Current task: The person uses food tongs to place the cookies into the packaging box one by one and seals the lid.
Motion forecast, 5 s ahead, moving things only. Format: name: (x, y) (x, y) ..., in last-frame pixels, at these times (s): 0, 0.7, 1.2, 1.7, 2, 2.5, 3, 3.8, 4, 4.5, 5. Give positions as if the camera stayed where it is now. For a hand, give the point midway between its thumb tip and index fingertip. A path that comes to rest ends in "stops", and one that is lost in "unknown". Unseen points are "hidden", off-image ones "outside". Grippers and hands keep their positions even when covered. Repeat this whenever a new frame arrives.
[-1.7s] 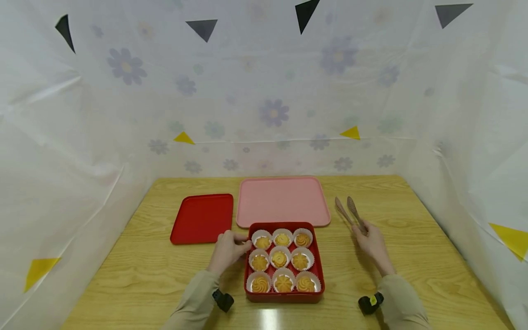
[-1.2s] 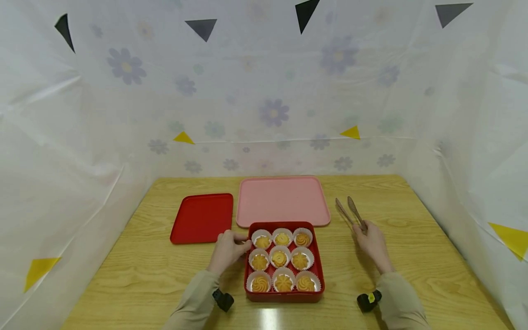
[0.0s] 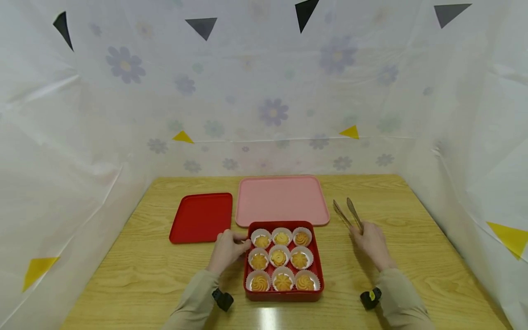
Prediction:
red square box lid: (202, 217) (202, 217) (202, 217) (202, 217) (202, 217) (202, 217) (204, 217) (203, 217) (202, 216) (214, 204) (249, 198)
left hand: (253, 241) (253, 241) (253, 241) (253, 241) (253, 241) (228, 225) (179, 215) (175, 221) (173, 219) (184, 207) (219, 197)
right hand: (357, 234) (358, 236) (358, 237) (357, 237) (355, 226) (342, 219) (335, 221) (332, 220) (332, 218) (329, 216) (315, 212)

